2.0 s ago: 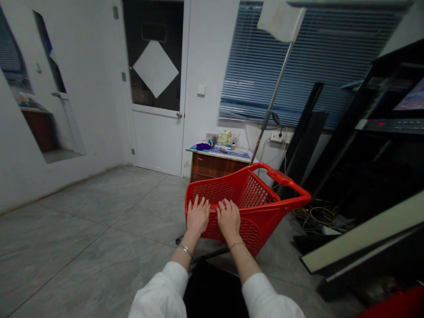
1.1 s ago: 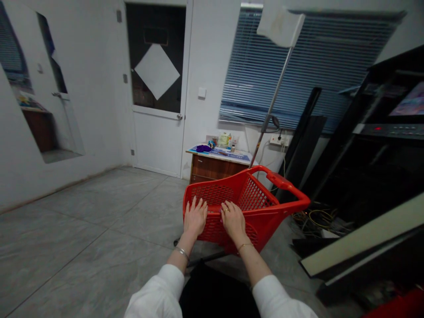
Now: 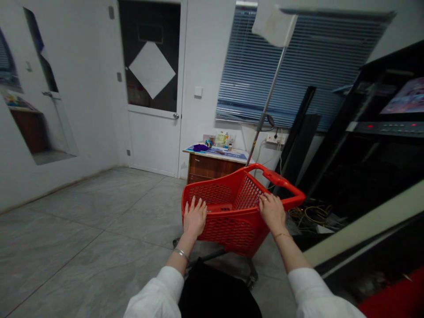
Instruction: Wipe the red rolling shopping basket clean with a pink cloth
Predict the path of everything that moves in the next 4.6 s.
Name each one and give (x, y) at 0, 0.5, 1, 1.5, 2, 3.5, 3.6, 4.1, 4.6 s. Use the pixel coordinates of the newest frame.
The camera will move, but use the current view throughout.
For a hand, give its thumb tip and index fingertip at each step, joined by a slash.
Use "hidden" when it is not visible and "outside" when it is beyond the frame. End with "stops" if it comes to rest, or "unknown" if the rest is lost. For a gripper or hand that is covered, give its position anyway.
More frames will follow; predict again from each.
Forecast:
right hand: (259, 200)/(258, 197) (216, 209)/(216, 204) (263, 200)/(262, 197) (223, 209)/(222, 204) (246, 204)/(244, 200) (262, 199)/(261, 197) (255, 201)/(254, 199) (227, 207)/(225, 204) (239, 205)/(237, 202)

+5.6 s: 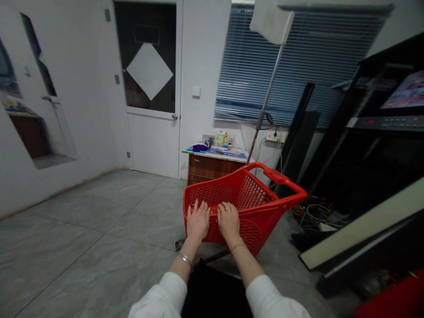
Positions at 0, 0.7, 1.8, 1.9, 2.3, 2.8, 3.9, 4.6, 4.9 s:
pink cloth: hidden hidden hidden hidden hidden (236, 210) hidden (261, 204) (252, 204)
right hand: (221, 210)/(219, 205) (237, 206)/(236, 203) (222, 210)/(220, 206) (237, 206)/(234, 203) (246, 204)/(244, 201) (239, 204)/(237, 201) (256, 201)/(253, 198) (262, 199)/(261, 195) (234, 207)/(232, 203)

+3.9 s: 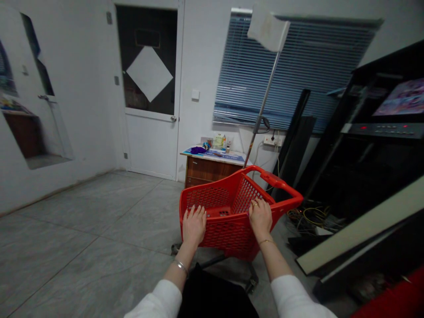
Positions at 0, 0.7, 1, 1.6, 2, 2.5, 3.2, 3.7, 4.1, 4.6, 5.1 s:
red rolling shopping basket: (232, 213) (231, 213) (231, 212) (232, 212) (234, 212) (232, 212) (225, 213) (225, 216) (228, 217) (223, 206) (228, 208)
pink cloth: hidden (258, 208) (249, 208) (230, 208) (248, 198) (260, 200) (278, 202) (255, 213) (288, 211) (248, 212) (244, 200)
left hand: (204, 214)/(206, 208) (202, 213)/(203, 207) (203, 213)/(204, 208) (223, 209)/(229, 207) (231, 214)/(228, 205) (226, 216)/(226, 205) (213, 211)/(215, 203) (242, 206)/(246, 198) (251, 213)/(254, 212) (237, 201)/(243, 197) (241, 203)/(237, 194)
right hand: (253, 205)/(250, 201) (259, 202)/(258, 199) (231, 211)/(229, 206) (234, 203)/(232, 198) (246, 200)/(247, 193) (250, 204)/(248, 200) (274, 196)/(273, 196) (258, 204)/(256, 200) (286, 203)/(285, 203) (250, 203)/(248, 199) (248, 201)/(243, 199)

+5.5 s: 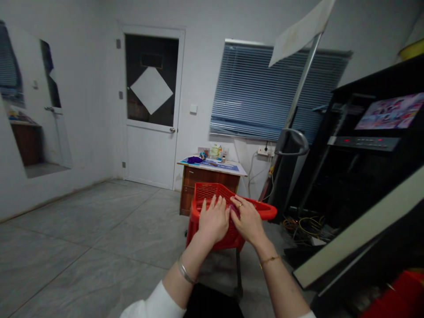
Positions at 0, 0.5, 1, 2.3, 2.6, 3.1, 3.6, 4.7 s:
red rolling shopping basket: (220, 218) (219, 220) (218, 219) (223, 215) (223, 215) (224, 215) (222, 214) (215, 211)
pink cloth: (234, 209) (217, 209) (224, 210) (228, 201) (241, 207) (239, 205) (246, 204) (236, 203)
left hand: (226, 209)/(224, 200) (213, 205)/(215, 198) (211, 202)/(214, 197) (214, 195)/(214, 196) (213, 196)/(213, 195) (214, 196)/(214, 198) (213, 198)/(210, 204) (207, 194)/(209, 194)
right hand: (233, 208)/(231, 198) (224, 210)/(220, 202) (228, 205)/(225, 197) (232, 198)/(232, 192) (243, 199)/(241, 195) (243, 198)/(241, 194) (249, 201)/(247, 197) (241, 198)/(238, 195)

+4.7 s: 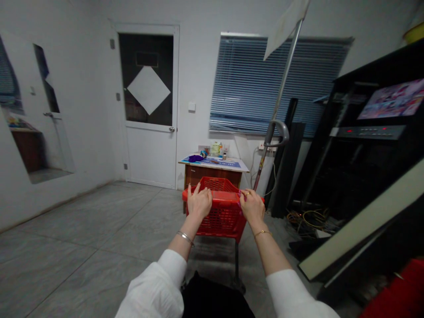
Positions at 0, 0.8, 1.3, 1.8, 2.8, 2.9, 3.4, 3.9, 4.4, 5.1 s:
pink cloth: (240, 200) (233, 195) (233, 195) (237, 197) (247, 203) (253, 202) (248, 201) (248, 200) (240, 194) (239, 199)
left hand: (210, 192)/(212, 192) (222, 192)/(221, 187) (224, 191)/(224, 188) (225, 192)/(226, 188) (224, 193)/(226, 189) stops
right hand: (244, 195)/(241, 191) (234, 193)/(233, 192) (238, 195)/(236, 192) (241, 196)/(239, 191) (249, 198)/(246, 194) (258, 195)/(255, 193) (251, 195)/(249, 192) (250, 194)/(247, 192) (242, 193)/(240, 192) (240, 199)/(238, 194)

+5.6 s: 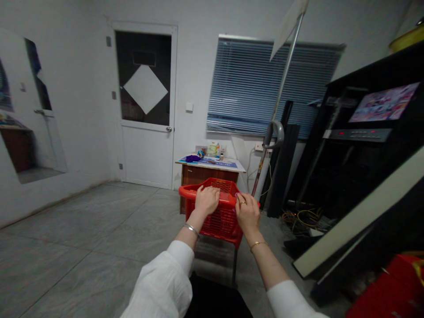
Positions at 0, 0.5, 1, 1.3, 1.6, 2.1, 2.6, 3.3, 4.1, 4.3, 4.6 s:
red rolling shopping basket: (216, 210) (216, 212) (216, 211) (215, 211) (216, 212) (217, 211) (217, 212) (219, 214) (240, 220) (242, 223) (242, 224)
pink cloth: (237, 200) (241, 205) (229, 195) (232, 195) (239, 199) (232, 197) (243, 202) (252, 214) (234, 215) (222, 185) (211, 196)
left hand: (218, 192)/(221, 192) (217, 192)/(220, 193) (219, 193)/(222, 191) (219, 193)/(222, 191) (220, 193)/(223, 191) (219, 193)/(222, 192) (220, 193)/(223, 193) (215, 193)/(220, 193) (207, 194)/(210, 191) (203, 198)/(204, 189) (196, 196)/(199, 188)
right hand: (239, 201)/(236, 194) (243, 202)/(240, 198) (229, 197)/(227, 193) (229, 197)/(230, 191) (240, 198)/(238, 194) (235, 198)/(233, 193) (244, 201)/(242, 197) (257, 204)/(252, 201) (242, 210)/(240, 201) (228, 181)/(232, 171) (210, 196)/(224, 181)

